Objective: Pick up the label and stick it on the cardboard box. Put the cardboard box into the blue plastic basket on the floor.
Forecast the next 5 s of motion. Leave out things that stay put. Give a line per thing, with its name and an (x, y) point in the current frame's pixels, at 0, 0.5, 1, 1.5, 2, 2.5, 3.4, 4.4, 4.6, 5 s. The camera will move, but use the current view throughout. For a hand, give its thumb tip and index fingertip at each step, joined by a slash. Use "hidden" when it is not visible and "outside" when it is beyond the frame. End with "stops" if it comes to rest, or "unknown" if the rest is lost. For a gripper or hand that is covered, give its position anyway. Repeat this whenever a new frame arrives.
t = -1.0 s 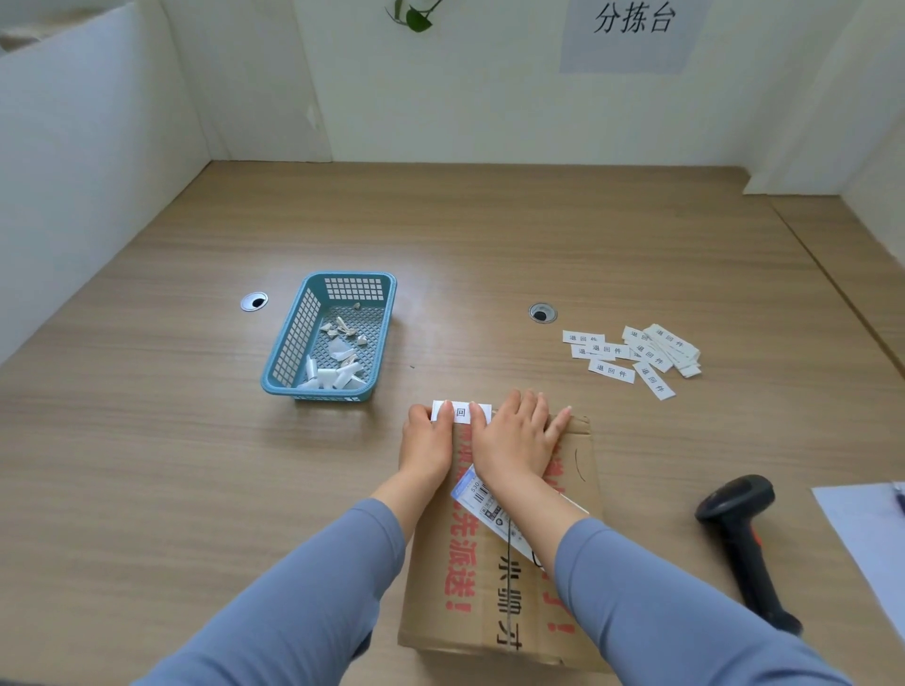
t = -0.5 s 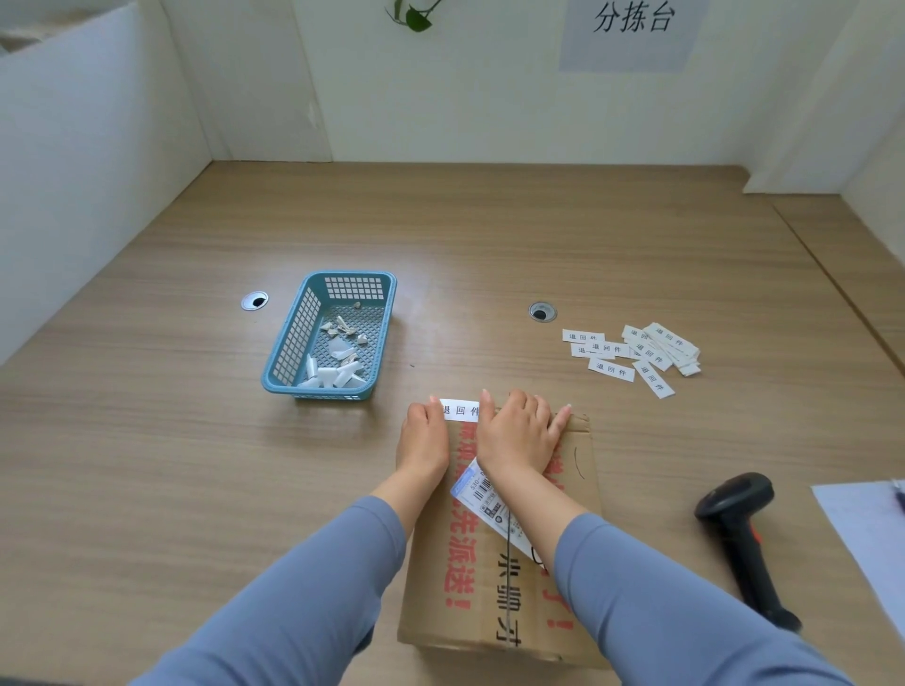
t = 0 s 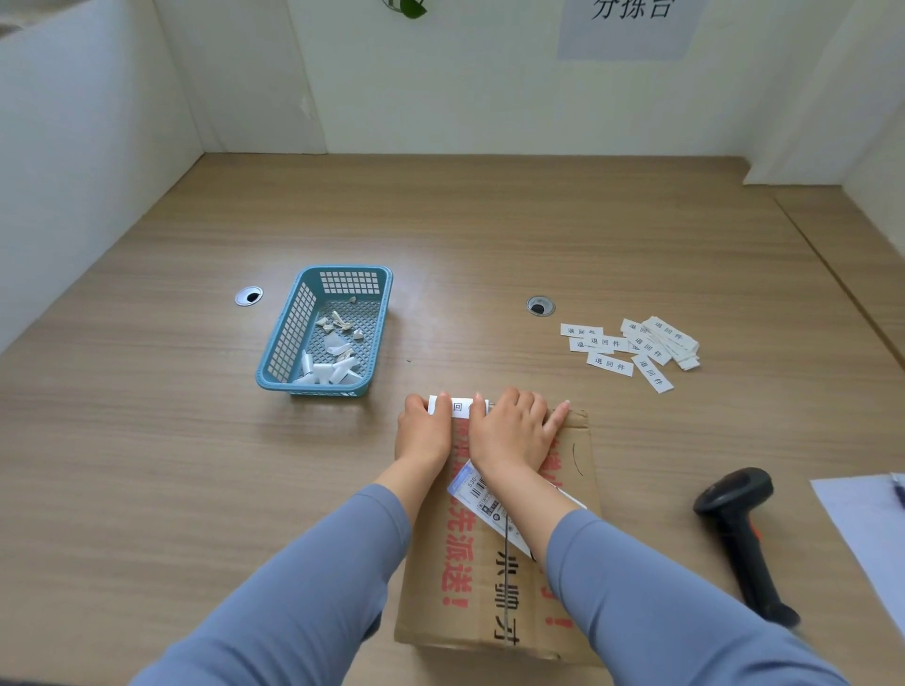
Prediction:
brown cardboard box: (498, 530) (498, 530) (498, 530) (498, 530) (507, 530) (505, 544) (507, 545) (517, 466) (520, 433) (496, 406)
small white label sticker: (458, 407) (458, 407) (458, 407) (458, 407) (458, 408) (457, 415) (459, 418) (455, 308) (448, 260) (404, 213)
left hand: (441, 391)/(434, 412) (415, 408)/(430, 418) (439, 406)/(448, 407) (463, 444)/(462, 412) (462, 514)/(427, 443) (448, 565)/(424, 495) (453, 565)/(424, 495) (454, 486)/(413, 407) (449, 453)/(404, 370) (417, 429)/(361, 344)
right hand: (482, 392)/(506, 400) (509, 401)/(505, 393) (514, 401)/(509, 383) (519, 430)/(545, 390) (549, 505)/(590, 446) (551, 571)/(587, 505) (552, 576)/(586, 506) (570, 496)/(624, 425) (579, 474)/(638, 383) (564, 441)/(628, 346)

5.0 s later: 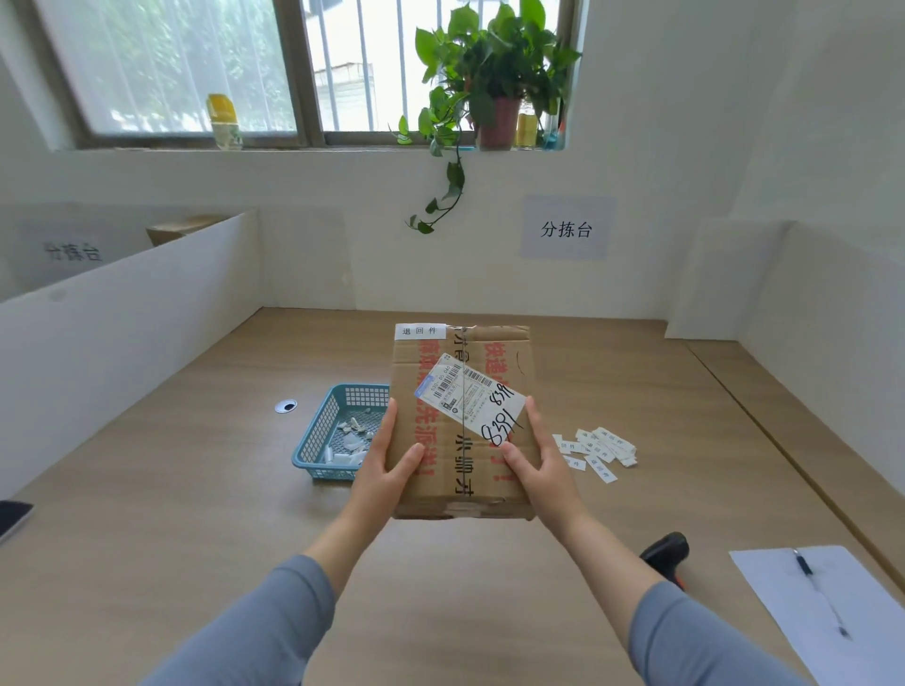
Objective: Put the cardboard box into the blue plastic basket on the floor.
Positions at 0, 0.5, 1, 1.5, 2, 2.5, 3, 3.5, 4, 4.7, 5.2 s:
brown cardboard box: (462, 419) (326, 425) outside outside outside outside outside outside outside outside outside
small white label sticker: (420, 331) (259, 341) outside outside hidden outside outside outside outside outside outside
left hand: (420, 443)/(392, 397) (282, 464)/(241, 422) outside outside unknown
right hand: (499, 442)/(526, 390) (372, 442)/(389, 388) (39, 557)/(62, 472) outside outside outside outside outside outside outside outside

